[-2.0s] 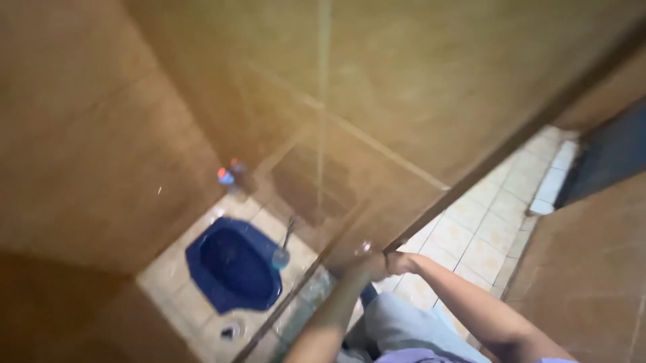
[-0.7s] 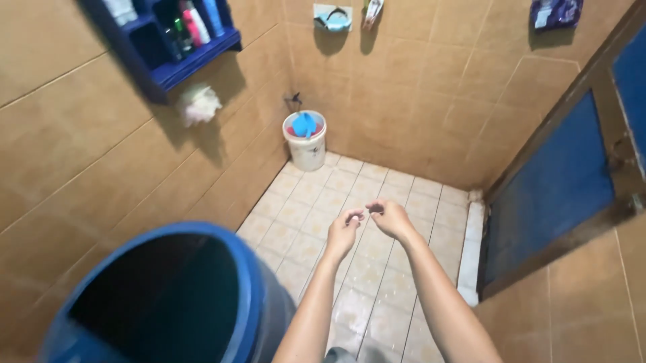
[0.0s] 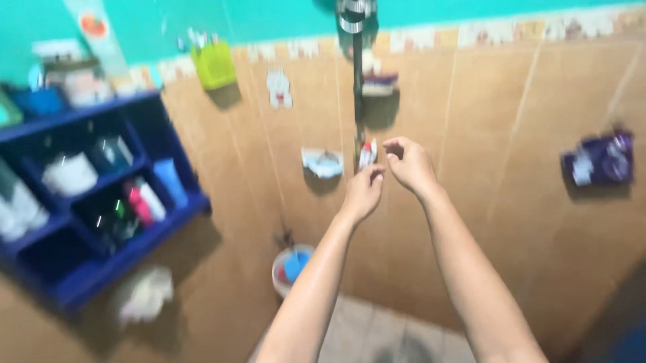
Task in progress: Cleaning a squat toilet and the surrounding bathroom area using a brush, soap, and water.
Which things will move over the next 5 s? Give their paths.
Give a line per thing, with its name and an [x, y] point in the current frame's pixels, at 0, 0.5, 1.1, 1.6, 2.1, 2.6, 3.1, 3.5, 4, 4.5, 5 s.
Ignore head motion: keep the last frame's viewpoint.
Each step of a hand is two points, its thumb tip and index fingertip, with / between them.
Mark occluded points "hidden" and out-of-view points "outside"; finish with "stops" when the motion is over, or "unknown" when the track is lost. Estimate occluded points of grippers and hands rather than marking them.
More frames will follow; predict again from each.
round white sponge: [367, 61] [373, 55] [377, 42] [320, 125] outside hidden hidden hidden hidden hidden hidden
left hand: [379, 176]/[382, 167] [376, 96]/[372, 80] [377, 99]/[373, 77] [343, 161]/[331, 148] outside unknown
right hand: [391, 154]/[387, 144] [375, 66]/[375, 46] [370, 50]/[384, 33] [318, 125]/[310, 119] outside unknown

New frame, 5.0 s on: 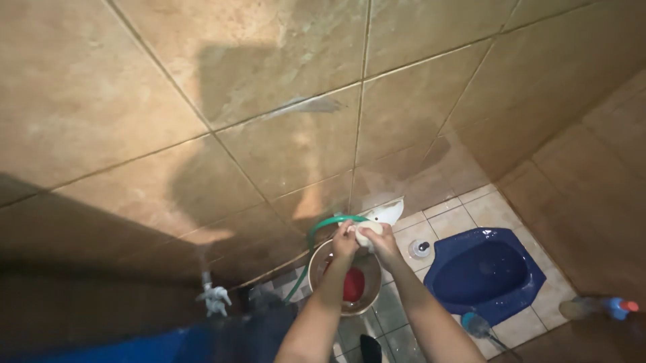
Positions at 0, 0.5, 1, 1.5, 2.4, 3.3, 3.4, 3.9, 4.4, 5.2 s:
round white sponge: [368, 232] [367, 226] [369, 233] [373, 238] [380, 203] [375, 213] [376, 217] [387, 216] [392, 226] [388, 259]
cream bidet sprayer with hose: [354, 230] [352, 228] [355, 229] [354, 238] [354, 211] stops
green hose: [338, 219] [338, 219] [338, 219] [338, 219] [334, 185] [338, 201] [338, 204] [338, 203] [334, 208] [334, 208]
left hand: [354, 226]/[352, 217] [353, 228]/[354, 217] [353, 228]/[352, 214] [347, 230]/[353, 226] [370, 217]/[365, 208] [365, 231]/[366, 221] [364, 231]/[366, 223] [361, 231]/[362, 222] [365, 239]/[367, 234] [328, 257]/[332, 251]
right hand: [361, 228]/[359, 226] [357, 222]/[374, 221] [360, 230]/[378, 224] [371, 235]/[379, 232] [373, 210]/[379, 199] [371, 217]/[381, 211] [367, 221]/[379, 215] [383, 215]/[393, 210] [386, 227]/[399, 223] [391, 260]/[386, 265]

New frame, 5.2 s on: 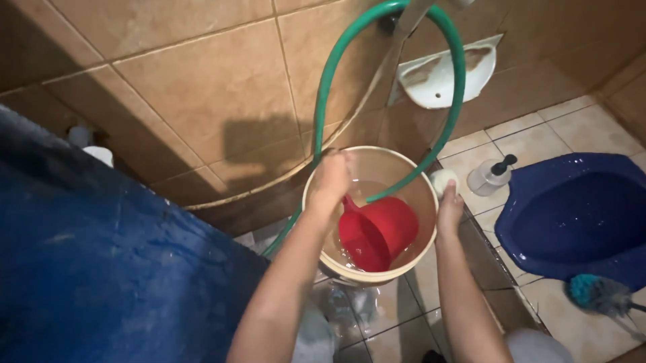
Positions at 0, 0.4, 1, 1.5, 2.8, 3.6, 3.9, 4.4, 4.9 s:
round white sponge: [443, 182] [446, 179] [459, 180] [447, 182] [419, 200] [387, 94] [404, 94] [397, 89] [381, 139]
beige plastic bucket: [371, 214] [369, 212] [380, 220] [373, 225] [343, 235] [332, 247] stops
cream bidet sprayer with hose: [416, 12] [416, 12] [416, 12] [416, 12] [416, 12] [452, 1] [460, 2] [468, 7] outside
left hand: [344, 170]/[353, 160] [310, 171]/[308, 163] [323, 199]/[322, 191] [313, 211]/[313, 210] [281, 216]/[280, 207] [360, 126]/[360, 103] [353, 121]/[355, 109] [339, 144]/[343, 139] [330, 156]/[328, 146]
right hand: [451, 181]/[437, 194] [440, 176]/[466, 179] [448, 179]/[483, 177] [438, 182]/[467, 185] [410, 197]/[427, 200] [382, 97]/[404, 89] [396, 95]/[429, 85] [385, 97]/[409, 79] [375, 141]/[393, 133]

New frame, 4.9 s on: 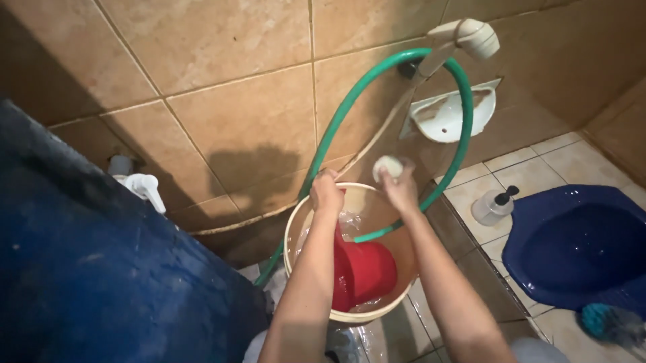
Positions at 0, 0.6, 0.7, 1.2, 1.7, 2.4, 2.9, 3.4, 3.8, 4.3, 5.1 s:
round white sponge: [388, 169] [369, 197] [366, 195] [369, 137] [428, 102] [447, 89] [477, 229] [463, 237] [476, 212] [514, 213] [489, 218]
cream bidet sprayer with hose: [456, 42] [444, 43] [446, 37] [458, 46] [455, 41] [480, 34] [485, 191] [465, 210] [473, 230] [489, 234] [467, 234]
left hand: [338, 185]/[336, 175] [321, 203]/[318, 200] [325, 209]/[320, 202] [325, 194]/[327, 194] [361, 168]/[365, 162] [401, 84]/[420, 77] [419, 175]/[416, 173] [414, 178]/[416, 163] [442, 200]/[443, 184] [442, 200]/[449, 192] [440, 204]/[442, 197]
right hand: [382, 171]/[398, 163] [364, 200]/[379, 183] [360, 202]/[375, 184] [359, 147]/[377, 122] [421, 98]/[456, 70] [433, 84]/[440, 45] [484, 231]/[494, 199] [483, 219]/[475, 213] [458, 217]/[485, 194] [515, 212]/[524, 188] [468, 231]/[499, 197]

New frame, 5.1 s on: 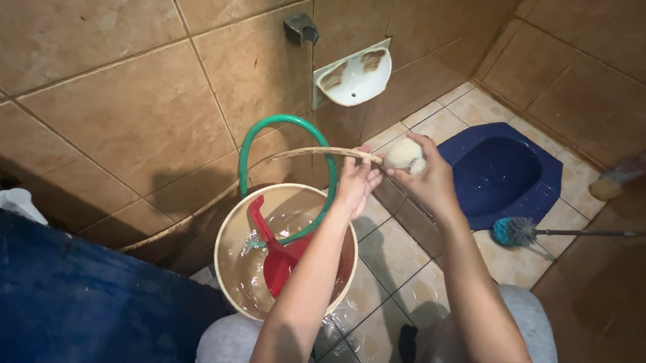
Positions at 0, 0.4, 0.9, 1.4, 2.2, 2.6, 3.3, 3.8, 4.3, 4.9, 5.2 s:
round white sponge: [404, 156] [386, 153] [368, 151] [405, 157] [385, 160] [400, 165] [433, 156] [422, 154] [412, 154] [390, 154] [411, 167]
cream bidet sprayer with hose: [398, 182] [387, 185] [376, 186] [402, 197] [398, 210] [410, 193] [422, 167] [411, 164] [411, 177] [398, 198] [401, 198]
left hand: [366, 157]/[367, 150] [364, 157]/[373, 153] [349, 152]/[370, 146] [348, 148]/[366, 139] [358, 154]/[367, 142] [370, 157]/[380, 152] [338, 143]/[348, 140] [344, 146]/[354, 142] [356, 153]/[366, 151] [364, 161]/[371, 160] [355, 153]/[364, 151]
right hand: [389, 172]/[408, 136] [377, 164]/[391, 135] [360, 164]/[365, 131] [391, 168]/[407, 140] [387, 172]/[375, 145] [398, 183]/[398, 146] [415, 167]/[431, 139] [408, 161]/[427, 140] [405, 160]/[414, 143] [383, 163]/[385, 148] [406, 177]/[404, 170]

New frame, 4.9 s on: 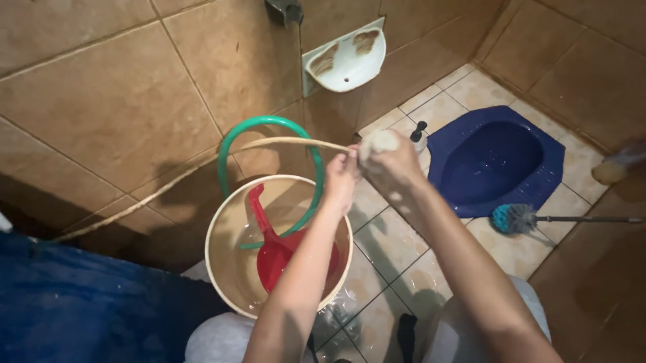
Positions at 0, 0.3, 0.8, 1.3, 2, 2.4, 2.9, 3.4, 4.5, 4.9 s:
round white sponge: [380, 146] [402, 159] [397, 172] [409, 167] [390, 163] [298, 172] [294, 175] [353, 176] [279, 186] [250, 164]
cream bidet sprayer with hose: [389, 192] [392, 191] [385, 198] [398, 211] [397, 218] [414, 214] [407, 260] [418, 260] [405, 262] [386, 253]
left hand: [354, 153]/[361, 152] [343, 146]/[353, 143] [339, 139]/[345, 136] [343, 136]/[349, 127] [375, 188]/[371, 170] [396, 193]/[395, 183] [410, 205]/[400, 192] [416, 203]/[412, 201] [414, 197]/[405, 184] [407, 185]/[401, 177]
right hand: [373, 156]/[375, 139] [397, 169]/[396, 162] [390, 188]/[387, 160] [404, 176]/[393, 160] [385, 180]/[384, 148] [302, 180]/[289, 152] [306, 180]/[293, 155] [353, 187]/[346, 160] [285, 175]/[274, 170] [259, 154]/[250, 145]

